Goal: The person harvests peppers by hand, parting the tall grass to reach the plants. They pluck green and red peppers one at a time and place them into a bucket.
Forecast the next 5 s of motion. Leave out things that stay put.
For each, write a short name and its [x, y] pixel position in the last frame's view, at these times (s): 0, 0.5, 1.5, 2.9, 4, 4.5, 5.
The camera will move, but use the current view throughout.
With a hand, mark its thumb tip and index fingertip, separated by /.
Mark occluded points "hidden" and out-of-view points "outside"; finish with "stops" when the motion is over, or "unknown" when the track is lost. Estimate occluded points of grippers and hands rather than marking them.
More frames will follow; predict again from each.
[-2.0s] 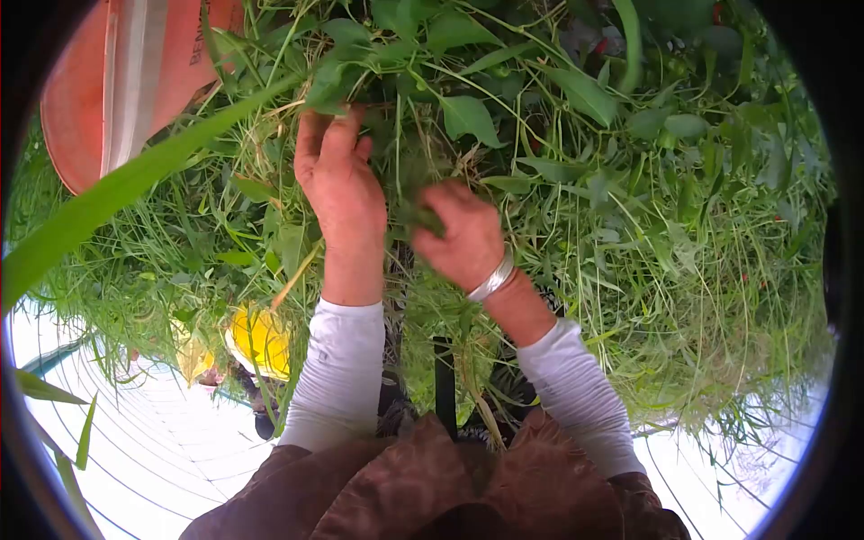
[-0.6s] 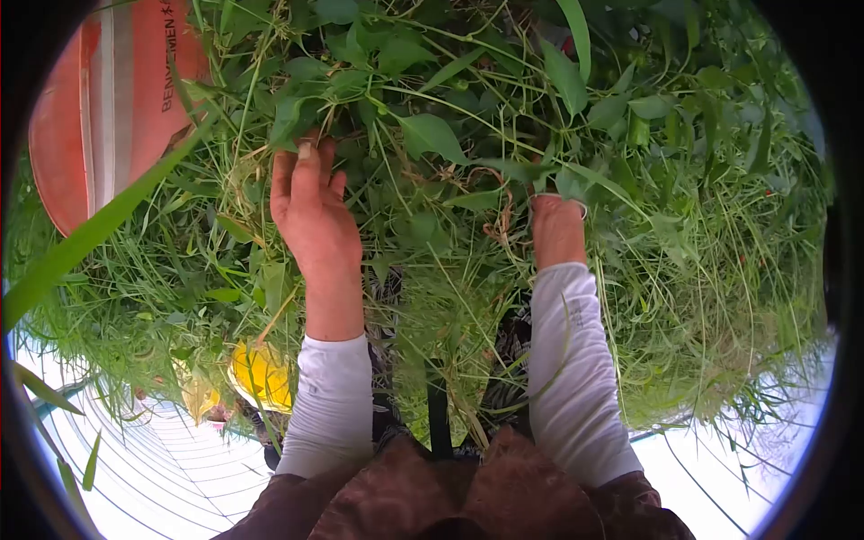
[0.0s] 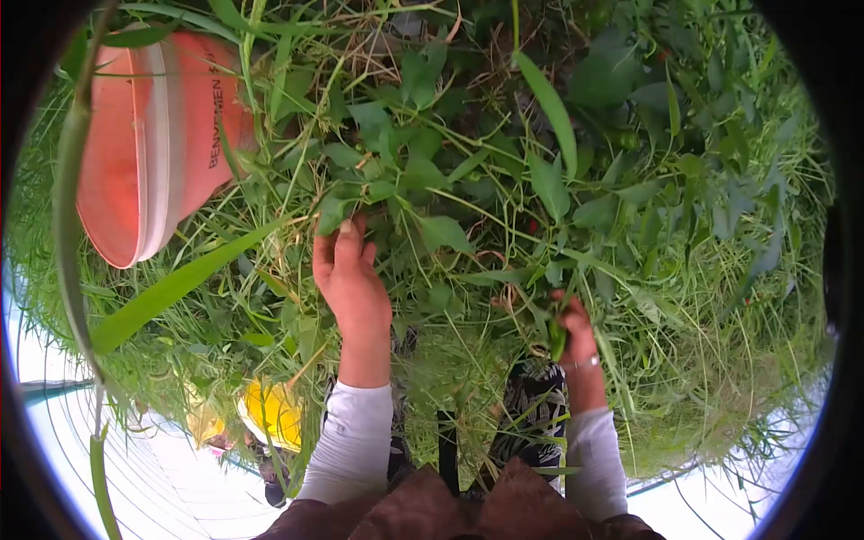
handful of green peppers: [556, 335] hidden hidden hidden hidden [113, 198] hidden
left hand: [343, 226]/[332, 210] [340, 221]/[327, 204] [318, 224]/[333, 212] [367, 214]/[361, 190] [361, 212]/[359, 199] [380, 206]/[371, 189] [397, 221]/[372, 190]
right hand: [564, 323]/[554, 296] [632, 276]/[646, 211] [453, 227]/[458, 209] [492, 114]/[496, 98] [559, 207]/[549, 175] [207, 293]/[188, 250] [601, 231]/[597, 219]

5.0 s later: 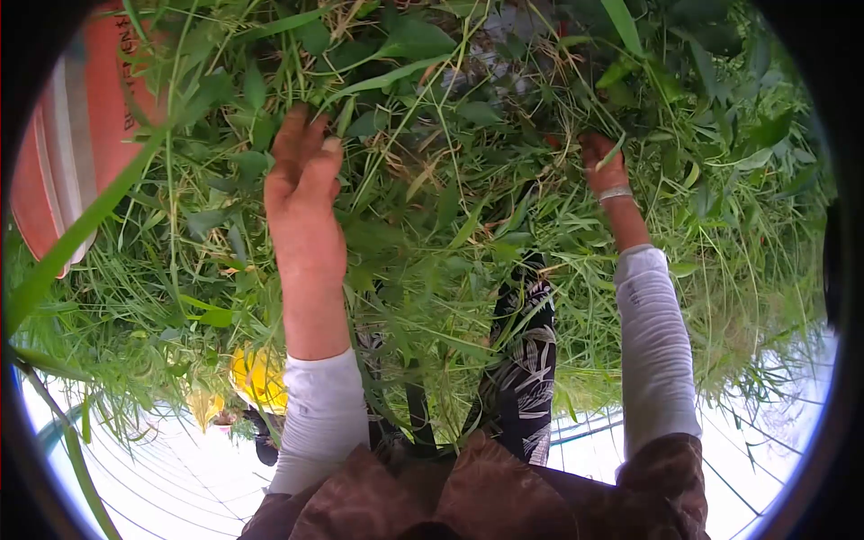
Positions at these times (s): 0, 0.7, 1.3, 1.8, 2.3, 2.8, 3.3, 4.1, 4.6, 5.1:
leafy pepper branch with red peppers: [695, 74] [695, 74] [695, 74] hidden outside outside outside [718, 333] hidden hidden
left hand: [330, 139]/[304, 113] [338, 145]/[300, 115] [327, 146]/[298, 115] [333, 130]/[318, 108] [299, 116]/[311, 105] [305, 106]/[315, 98] [318, 124]/[320, 111] [376, 281]/[365, 235] unknown
right hand: [583, 147]/[578, 135] [536, 164]/[530, 148] outside outside outside [650, 14]/outside outside [633, 467]/[636, 464] outside unknown

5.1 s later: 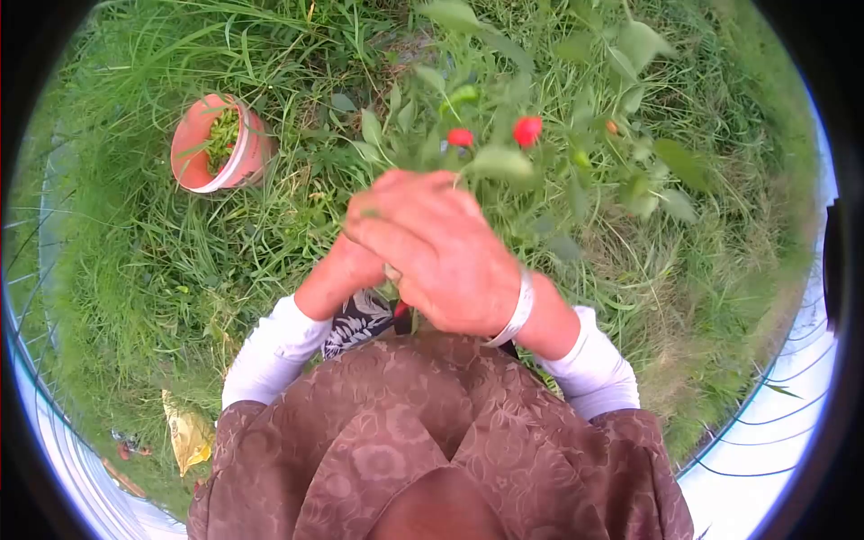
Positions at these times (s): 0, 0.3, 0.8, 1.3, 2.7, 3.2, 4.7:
leafy pepper branch with red peppers: [506, 135] [437, 131] [426, 139] [439, 174] [390, 122] [403, 132] [480, 217]
left hand: [440, 241]/[444, 180] [352, 139]/[350, 115] [242, 139]/[250, 112] [251, 183]/[266, 150] [192, 199]/[214, 169] [200, 185]/[222, 162] [453, 221]/[444, 218]
right hand: [416, 267]/[381, 227] [638, 163]/[631, 140] [528, 191]/[524, 172] [513, 205]/[515, 189] [557, 256]/[550, 244] [510, 307]/[505, 299] [497, 259]/[489, 223]

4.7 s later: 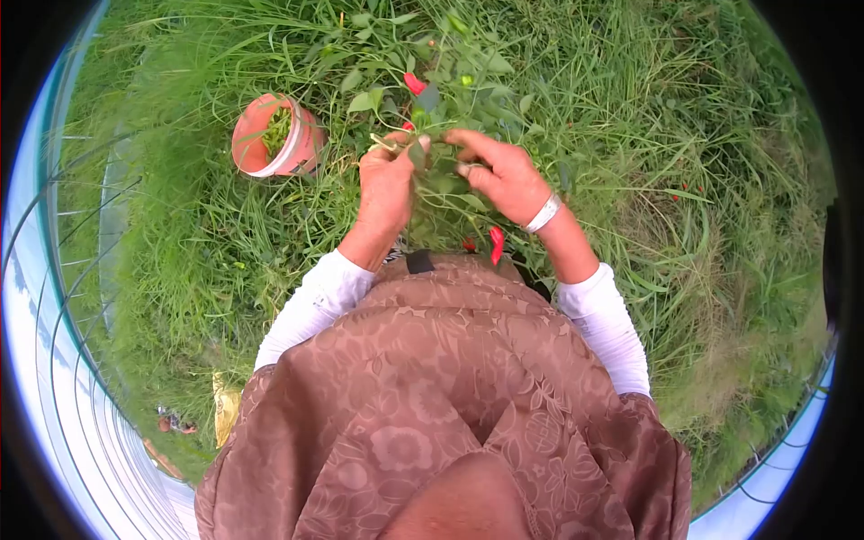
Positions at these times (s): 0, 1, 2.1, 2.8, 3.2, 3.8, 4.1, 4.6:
leafy pepper branch with red peppers: [445, 135] [445, 101] [481, 159] [456, 91] [459, 91] [466, 95] [472, 95] [450, 128]
left hand: [425, 141]/[419, 141] [323, 88]/[343, 95] [423, 115]/[427, 123] [345, 93]/[366, 92] [339, 106]/[361, 102] [344, 123]/[362, 122] [346, 124]/[364, 123] [294, 124]/[313, 146]
right hand: [467, 171]/[455, 140] [564, 162]/[557, 149] [558, 152]/[563, 147] [486, 173]/[490, 163] [454, 180]/[453, 167] [462, 188]/[465, 175] [466, 209]/[464, 194] [568, 193]/[564, 194]

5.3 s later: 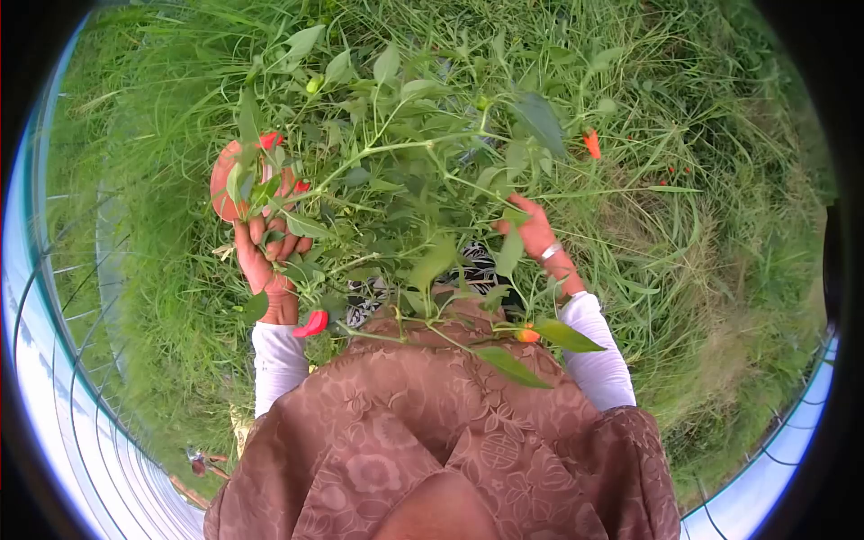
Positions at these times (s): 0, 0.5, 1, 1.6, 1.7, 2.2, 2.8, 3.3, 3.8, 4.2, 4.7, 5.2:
leafy pepper branch with red peppers: [405, 196] [402, 216] [405, 209] [451, 175] [460, 178] [475, 174] [371, 218] [363, 228] [403, 228] [383, 237] [369, 221] [318, 266]
handful of red and green peppers: hidden hidden hidden [403, 125] [413, 124] [529, 151] [172, 168] hidden hidden hidden hidden hidden
handful of green peppers: hidden hidden hidden hidden hidden hidden hidden hidden hidden hidden [437, 188] [414, 172]
left hand: [234, 218]/[256, 241] [225, 221]/[250, 248] [291, 235]/[299, 258] [377, 224]/[363, 225] [392, 236]/[372, 237] [401, 261]/[386, 257] [362, 275]/[359, 274] [335, 264]/[335, 265] [378, 293]/[380, 289] [353, 308]/[351, 302] [359, 253]/[355, 255] [226, 272]/[218, 275]
right hand: [500, 225]/[501, 200] [504, 247]/[500, 240] [551, 229]/[553, 222] [413, 141]/[412, 94] [405, 139]/[406, 106] [536, 115]/[532, 117] [158, 155]/[162, 157] [202, 173]/[204, 171] [368, 195]/[366, 183] [483, 171]/[489, 159] [434, 192]/[433, 193] [405, 179]/[405, 178]

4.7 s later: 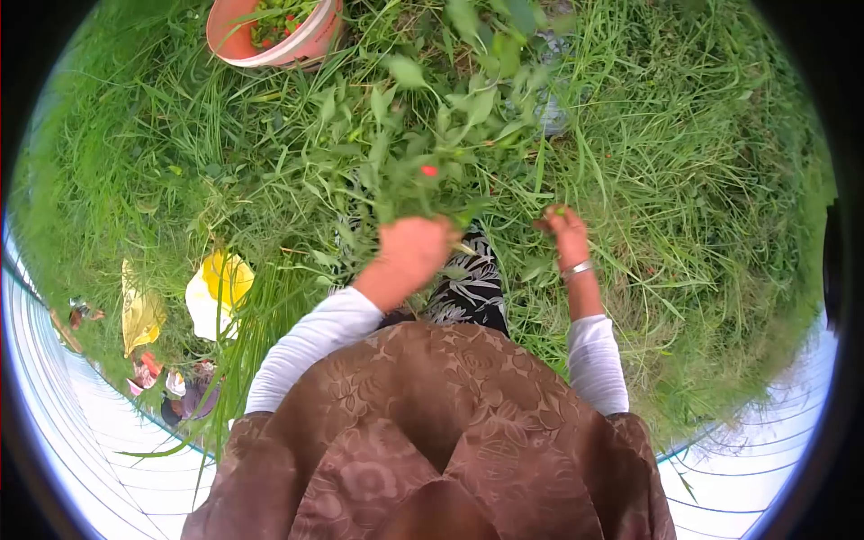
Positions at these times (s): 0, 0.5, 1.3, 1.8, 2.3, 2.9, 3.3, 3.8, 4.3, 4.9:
leafy pepper branch with red peppers: [419, 155] [311, 165] stops
handful of green peppers: [558, 212] [552, 179] [492, 122] [494, 110] [495, 109] [537, 124] [536, 176] [467, 172] [514, 171] [514, 105]
leafy stem with green peppers: hidden hidden hidden hidden hidden [490, 132] [490, 132] [480, 130] [471, 130] [479, 131]
left hand: [441, 239]/[430, 234] [188, 145]/[173, 143] [437, 116]/[422, 114] [441, 111]/[425, 113] [448, 111]/[434, 115] [454, 117]/[454, 116] [474, 136]/[478, 139] [469, 130]/[474, 133] [462, 131]/[467, 128] [473, 159]/[474, 156]
right hand: [552, 214]/[547, 211] [537, 178]/[534, 173] [484, 120]/[483, 111] [491, 113]/[497, 111] [494, 117]/[504, 113] [537, 130]/[540, 120] [525, 172]/[531, 164] [463, 170]/[467, 152] [509, 179]/[513, 162] [507, 104]/[508, 100]

